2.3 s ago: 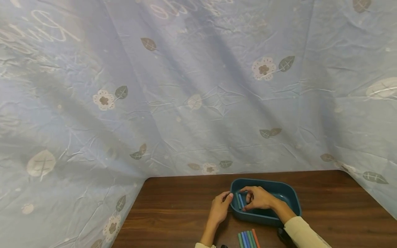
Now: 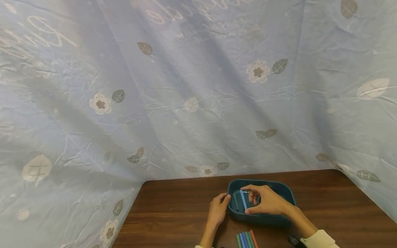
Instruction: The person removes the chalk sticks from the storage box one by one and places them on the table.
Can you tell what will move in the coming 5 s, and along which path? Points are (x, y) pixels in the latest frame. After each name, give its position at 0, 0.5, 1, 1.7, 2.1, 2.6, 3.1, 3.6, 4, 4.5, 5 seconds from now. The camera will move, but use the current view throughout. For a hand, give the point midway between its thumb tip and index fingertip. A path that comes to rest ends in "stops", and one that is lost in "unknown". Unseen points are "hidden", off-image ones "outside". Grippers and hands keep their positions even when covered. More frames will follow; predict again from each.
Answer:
light blue chalk stick: (244, 200) (250, 213) (255, 230) (257, 237) (258, 238) (258, 241) stops
right hand: (242, 199) (247, 211) (253, 228) (255, 235) (255, 237) (255, 240) (255, 240) (254, 235) (250, 226) (247, 210) (245, 199)

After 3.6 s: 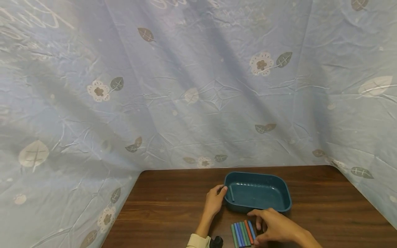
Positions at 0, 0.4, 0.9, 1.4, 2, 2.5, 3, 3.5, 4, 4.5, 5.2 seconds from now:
right hand: (249, 226) (245, 218) (243, 203) (241, 191) (238, 189) (237, 190) (233, 190) (231, 193) (231, 193) (231, 192) (232, 189)

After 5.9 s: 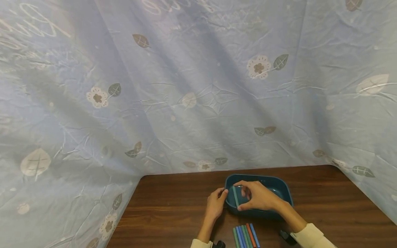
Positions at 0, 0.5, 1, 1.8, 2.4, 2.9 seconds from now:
teal green chalk stick: (236, 197) (242, 206) (247, 218) (259, 233) stops
right hand: (235, 195) (240, 205) (246, 217) (257, 231) stops

